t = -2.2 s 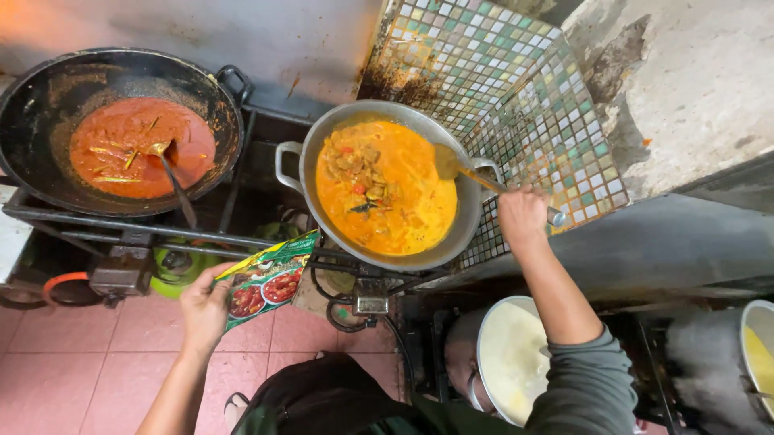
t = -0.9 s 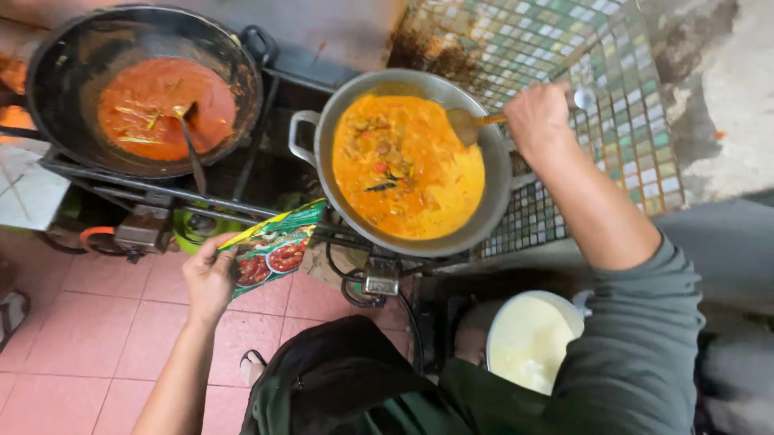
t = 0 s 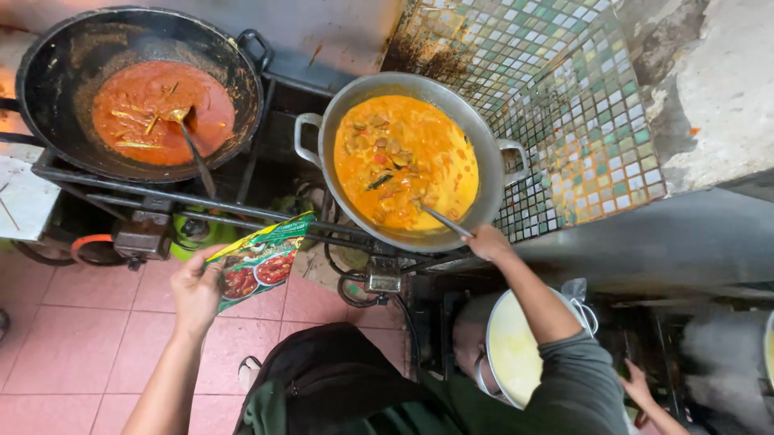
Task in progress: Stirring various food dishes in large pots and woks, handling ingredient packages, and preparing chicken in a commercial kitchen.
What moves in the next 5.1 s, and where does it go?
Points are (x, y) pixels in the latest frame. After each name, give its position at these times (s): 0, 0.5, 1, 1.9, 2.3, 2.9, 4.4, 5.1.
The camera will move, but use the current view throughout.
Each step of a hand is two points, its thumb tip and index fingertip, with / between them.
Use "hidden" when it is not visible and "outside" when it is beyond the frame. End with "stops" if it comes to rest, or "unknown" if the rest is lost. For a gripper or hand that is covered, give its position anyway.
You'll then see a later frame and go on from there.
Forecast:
long metal spatula: (450, 224) (435, 215) (454, 191) (516, 178) (491, 137) (511, 127) (393, 182) (524, 160)
green seasoning packet: (259, 266) (246, 275) (252, 270) (282, 252) (283, 245) (292, 241) (262, 265) (288, 248)
yellow seasoning packet: (247, 240) (234, 248) (239, 246) (270, 227) (270, 224) (278, 219) (246, 237) (270, 224)
left hand: (221, 259)/(226, 247) (207, 262)/(214, 250) (217, 258)/(223, 247) (247, 242)/(255, 230) (250, 240)/(256, 228) (258, 236)/(264, 225) (223, 252)/(232, 240) (254, 237)/(259, 225)
right hand: (462, 238)/(467, 236) (447, 242)/(453, 234) (488, 232)/(486, 210) (529, 187)/(530, 189) (511, 148)/(511, 143) (516, 121)/(521, 119) (393, 200)/(389, 211) (553, 189)/(552, 170)

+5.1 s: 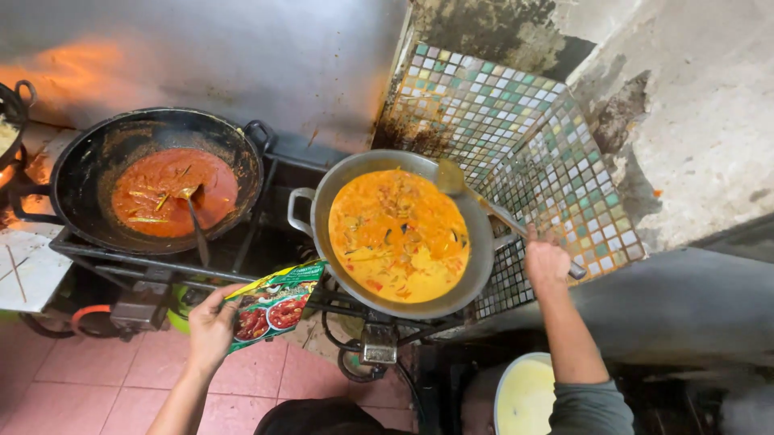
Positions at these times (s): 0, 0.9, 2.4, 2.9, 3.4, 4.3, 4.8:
long metal spatula: (505, 219) (459, 207) (462, 283) (476, 275) (485, 305) (442, 281) (441, 279)
green seasoning packet: (271, 308) (264, 313) (264, 324) (240, 343) (249, 338) (261, 337) (263, 342)
yellow seasoning packet: (254, 285) (248, 289) (254, 297) (232, 315) (240, 310) (248, 311) (249, 316)
left hand: (237, 298)/(244, 286) (226, 305)/(231, 295) (232, 309)/(240, 298) (209, 322)/(221, 314) (218, 321)/(228, 310) (227, 324)/(235, 312) (230, 328)/(239, 316)
right hand: (537, 245)/(534, 227) (494, 207)/(484, 199) (472, 303)/(475, 295) (495, 292)/(501, 287) (492, 313)/(505, 314) (459, 308)/(465, 299) (475, 311)/(475, 290)

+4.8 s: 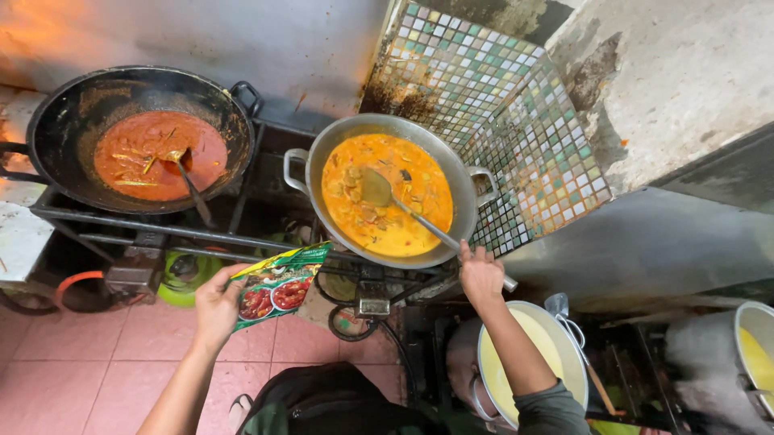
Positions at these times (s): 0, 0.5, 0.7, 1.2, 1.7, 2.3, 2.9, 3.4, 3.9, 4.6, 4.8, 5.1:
long metal spatula: (435, 231) (506, 203) (502, 203) (448, 204) (447, 228) (401, 235) (384, 277) hidden hidden hidden hidden hidden
green seasoning packet: (276, 290) (275, 287) (279, 282) (274, 280) (259, 305) (242, 334) (210, 391) outside outside outside hidden hidden
yellow seasoning packet: (260, 266) (262, 264) (264, 259) (255, 258) (240, 281) (221, 310) (189, 372) outside outside outside hidden hidden
left hand: (243, 278)/(251, 266) (243, 276)/(250, 265) (244, 275)/(250, 263) (238, 276)/(242, 264) (219, 298)/(226, 285) (200, 329)/(206, 316) (177, 401)/(178, 382) outside outside outside unknown
right hand: (466, 259)/(466, 241) (526, 219)/(527, 214) (522, 218)/(524, 215) (458, 221)/(460, 213) (477, 256)/(469, 236) (427, 275)/(425, 254) (231, 358)/(208, 316) outside outside unknown

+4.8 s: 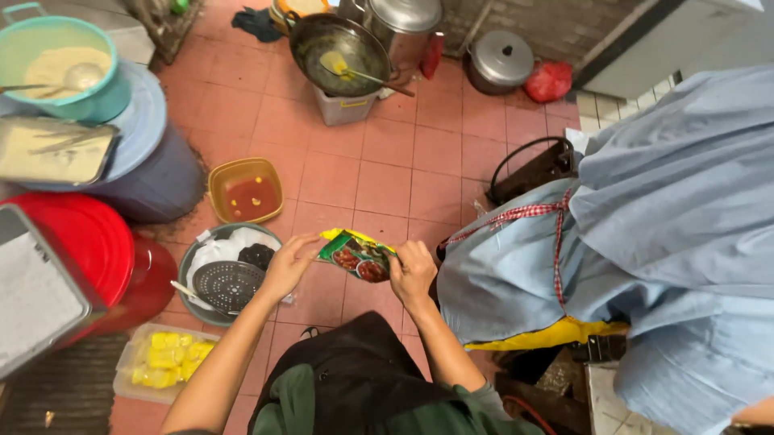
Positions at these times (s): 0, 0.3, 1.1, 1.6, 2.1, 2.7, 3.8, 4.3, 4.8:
green seasoning packet: (358, 257) (388, 175) (475, 20) (584, 10) (645, 3) (740, 22) outside outside outside
yellow seasoning packet: (356, 238) (392, 161) (482, 11) (594, 1) outside (751, 20) outside outside outside
left hand: (315, 253)/(317, 238) (372, 180)/(370, 161) (466, 24)/(471, 22) (580, 14)/(582, 17) (638, 7)/(640, 11) (731, 30)/(731, 35) outside outside outside
right hand: (391, 255)/(390, 254) (418, 161)/(416, 156) (500, 10)/outside outside outside (769, 16)/outside outside outside outside

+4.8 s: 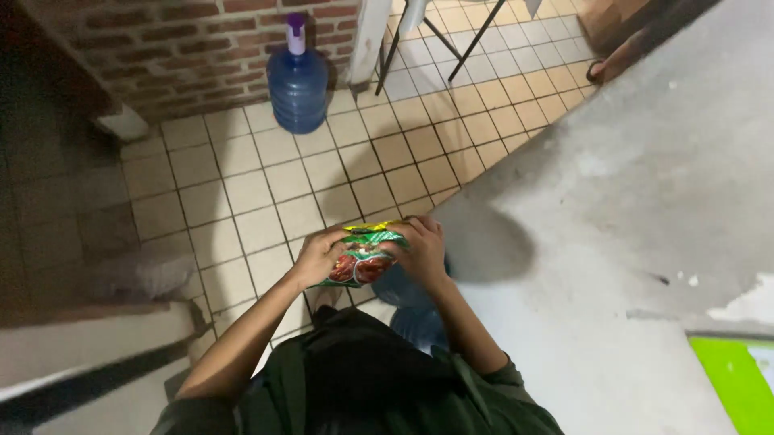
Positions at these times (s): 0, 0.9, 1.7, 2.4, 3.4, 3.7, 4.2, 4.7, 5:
green seasoning packet: (360, 260) (496, 22) (649, 25) (771, 108) outside outside outside outside outside
yellow seasoning packet: (366, 228) (492, 49) (681, 48) outside (753, 365) (724, 391) stops
left hand: (345, 244)/(353, 237) (482, 25)/(488, 22) (649, 10)/(648, 16) outside outside outside outside outside outside
right hand: (382, 243)/(390, 227) (535, 14)/(536, 6) (720, 26)/(728, 21) outside outside outside outside outside outside

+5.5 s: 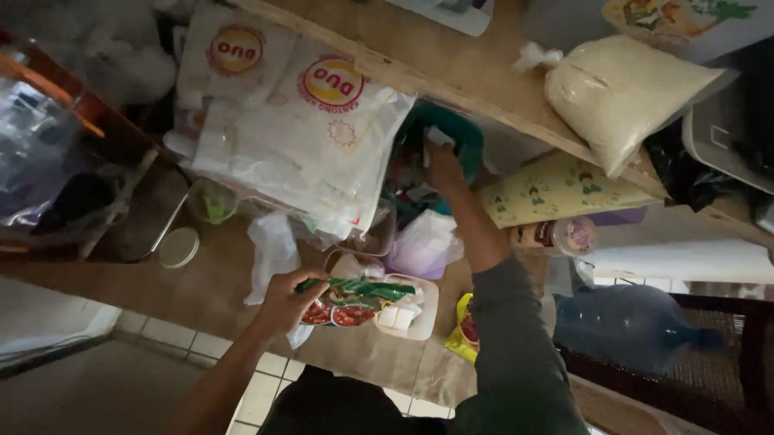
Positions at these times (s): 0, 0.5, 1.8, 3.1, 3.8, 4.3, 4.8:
green seasoning packet: (351, 301) (349, 298) (455, 343) (480, 249) (448, 239) stops
yellow seasoning packet: (463, 327) (463, 327) (463, 327) (463, 327) (468, 331) (474, 344) (473, 346)
small teal stapler: hidden hidden (483, 343) (413, 358) (420, 355) stops
bunch of white plastic strips: (435, 143) (446, 137) (430, 170) stops
left hand: (325, 285)/(326, 278) (325, 283)/(327, 276) (460, 340)/(461, 331) (474, 272)/(476, 254) (452, 300)/(449, 289) (466, 307)/(454, 310) (470, 314)/(467, 309)
right hand: (420, 170)/(428, 132) (454, 143)/(455, 135) (490, 382)/(495, 340) (420, 375)/(422, 354) (494, 301)/(494, 293) (503, 323)/(502, 318) (510, 320)/(509, 310)

